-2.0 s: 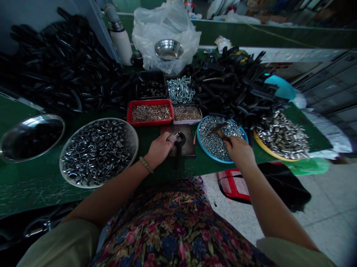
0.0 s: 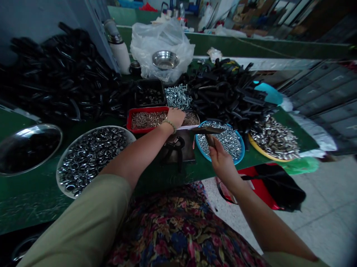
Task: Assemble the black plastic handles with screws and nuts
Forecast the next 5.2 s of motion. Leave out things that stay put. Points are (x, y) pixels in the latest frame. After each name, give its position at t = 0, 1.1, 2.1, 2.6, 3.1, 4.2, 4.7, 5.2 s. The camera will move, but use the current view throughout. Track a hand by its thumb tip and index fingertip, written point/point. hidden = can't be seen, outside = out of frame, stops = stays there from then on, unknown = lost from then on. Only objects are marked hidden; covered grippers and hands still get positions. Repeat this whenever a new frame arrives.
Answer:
wooden-handled hammer: (210, 138) (206, 143) (194, 141) (212, 148) (230, 156) stops
assembled black-handled pliers: (175, 146) (181, 147) (175, 149) (173, 149) (176, 147) (179, 148) (117, 168) (27, 195)
left hand: (185, 116)/(184, 118) (179, 145)/(178, 146) (167, 164)/(170, 156) (42, 132)/(46, 136) (85, 128)/(84, 127) (173, 171)/(174, 166) unknown
right hand: (210, 148)/(208, 136) (209, 152)/(206, 144) (192, 154)/(187, 140) unknown

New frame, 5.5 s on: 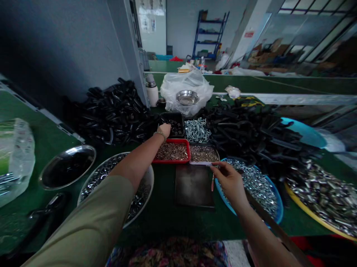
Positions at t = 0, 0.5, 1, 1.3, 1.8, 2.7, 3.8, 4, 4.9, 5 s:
silver screw: (211, 165) (199, 169) (196, 199) (190, 201) (187, 196) (210, 202) (231, 205) (224, 206) (204, 198) (205, 203)
small black round knob: hidden (194, 163) (191, 201) (186, 204) (189, 202) hidden (234, 218) (229, 218) (212, 207) (212, 208)
small metal nut: hidden hidden hidden hidden hidden (202, 199) (227, 195) (222, 200) (207, 202) (207, 204)
left hand: (175, 129)/(173, 127) (194, 162)/(195, 158) (190, 202)/(192, 195) (186, 207)/(188, 202) (143, 182)/(145, 181) (212, 212)/(208, 191) (228, 193)/(223, 190) (223, 201)/(217, 195) (198, 199)/(207, 183) (186, 186)/(196, 173)
right hand: (213, 166)/(213, 164) (199, 173)/(197, 169) (199, 192)/(197, 193) (189, 201)/(194, 188) (190, 204)/(188, 200) (219, 222)/(209, 207) (237, 223)/(232, 212) (234, 222)/(227, 211) (215, 209)/(211, 201) (214, 208)/(210, 199)

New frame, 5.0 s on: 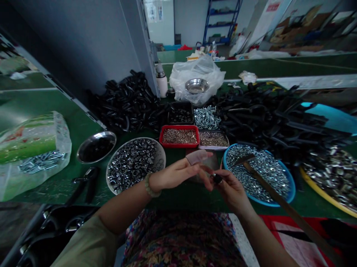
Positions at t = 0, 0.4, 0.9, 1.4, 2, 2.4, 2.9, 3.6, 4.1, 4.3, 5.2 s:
wooden-handled hammer: (271, 191) (271, 191) (271, 191) (271, 191) (271, 191) (271, 191) (271, 191) (271, 191) (271, 191) (271, 191) (222, 159)
silver screw: (212, 176) (210, 167) (205, 167) (206, 179) (210, 182) hidden hidden hidden hidden hidden hidden
small black round knob: (218, 179) (217, 174) (210, 175) (210, 184) (216, 187) (217, 189) hidden hidden hidden hidden hidden
small metal nut: (213, 177) (213, 170) (206, 170) (207, 180) hidden hidden hidden hidden hidden hidden hidden
black handle with curved jaw: hidden hidden (149, 133) (185, 173) (200, 173) (204, 179) (197, 166) (203, 166) stops
left hand: (194, 155)/(203, 147) (132, 128)/(128, 125) (151, 134)/(148, 121) (197, 167)/(199, 156) (210, 176)/(206, 163) (213, 191)/(209, 171) (202, 172)/(200, 155) (202, 174)/(206, 161) (203, 173)/(202, 159) stops
right hand: (220, 179)/(216, 173) (219, 175)/(217, 170) (213, 181)/(205, 172) (218, 193)/(204, 185) (216, 188)/(212, 182) (220, 190)/(217, 180) (207, 170)/(210, 169) (187, 132)/(187, 131) (209, 160)/(208, 161) (207, 160)/(207, 161) (222, 166)/(217, 158)

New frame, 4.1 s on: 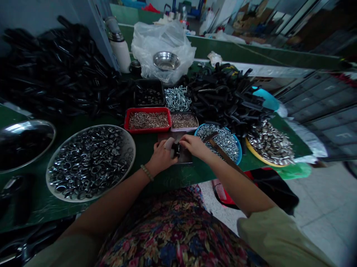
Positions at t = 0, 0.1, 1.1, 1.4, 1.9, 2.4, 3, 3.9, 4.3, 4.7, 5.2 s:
wooden-handled hammer: (222, 153) (222, 153) (193, 140) (214, 139) (192, 143) (226, 153) stops
black handle with curved jaw: (176, 150) (177, 150) (176, 150) (178, 151) (177, 148) (179, 137) (182, 139) (169, 144) (169, 146) (172, 148) (167, 148)
shiny metal cylinder fitting: hidden hidden hidden hidden hidden hidden (287, 135) (177, 141) (177, 145) (178, 144) (163, 132)
left hand: (176, 156)/(175, 142) (176, 156)/(175, 142) (176, 156)/(175, 141) (176, 155)/(181, 145) (175, 156)/(176, 143) (174, 128)/(180, 130) (185, 142)/(180, 130) (178, 147)/(171, 130) (178, 149)/(172, 132) (183, 149)/(183, 148) (165, 136)/(166, 136)
right hand: (181, 142)/(180, 144) (180, 143)/(180, 144) (193, 147)/(188, 140) (213, 145)/(213, 138) (192, 150)/(187, 142) (258, 141)/(254, 140) (284, 136)/(283, 134) (181, 140)/(180, 138) (179, 144)/(179, 141) (181, 134)/(176, 131) (199, 109)/(204, 103)

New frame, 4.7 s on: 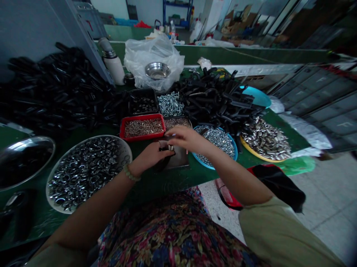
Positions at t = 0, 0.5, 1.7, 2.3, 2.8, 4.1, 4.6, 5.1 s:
black handle with curved jaw: (164, 152) (158, 152) (168, 158) (167, 154) (172, 154) stops
shiny metal cylinder fitting: (170, 148) (153, 138) (171, 153) (173, 153) (178, 151) (175, 152) stops
black plastic lever handle: hidden (199, 107) (179, 174) (157, 162) (162, 161) stops
left hand: (174, 153)/(175, 152) (156, 141)/(157, 142) (172, 158)/(172, 156) (160, 147)/(163, 144) (152, 124)/(154, 122) (165, 153)/(168, 150) (161, 153)/(164, 151) (160, 154)/(164, 152)
right hand: (172, 138)/(167, 135) (188, 113)/(192, 107) (173, 149)/(175, 160) (154, 123)/(154, 126) (164, 130)/(167, 129) (183, 147)/(181, 147) (190, 141)/(188, 141) (181, 147)/(178, 148)

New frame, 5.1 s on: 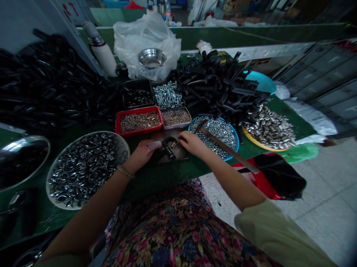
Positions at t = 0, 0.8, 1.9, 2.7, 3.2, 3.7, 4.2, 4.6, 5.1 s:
wooden-handled hammer: (220, 144) (220, 144) (232, 150) (186, 142) (202, 139) (218, 142) stops
shiny metal cylinder fitting: (173, 145) (173, 148) (174, 147) (173, 146) (170, 137) hidden hidden hidden hidden
left hand: (157, 147)/(162, 146) (158, 144)/(162, 141) (161, 155)/(166, 147) (163, 156)/(167, 147) (162, 145)/(162, 147) (171, 113)/(171, 116) (171, 112)/(174, 111) (172, 114)/(174, 116) (167, 130)/(168, 133)
right hand: (179, 140)/(176, 140) (181, 140)/(177, 139) (192, 137)/(192, 130) (189, 146)/(185, 140) (186, 122)/(186, 119) (177, 114)/(177, 113) (172, 134)/(171, 134) (171, 134)/(170, 134) (174, 136)/(170, 133)

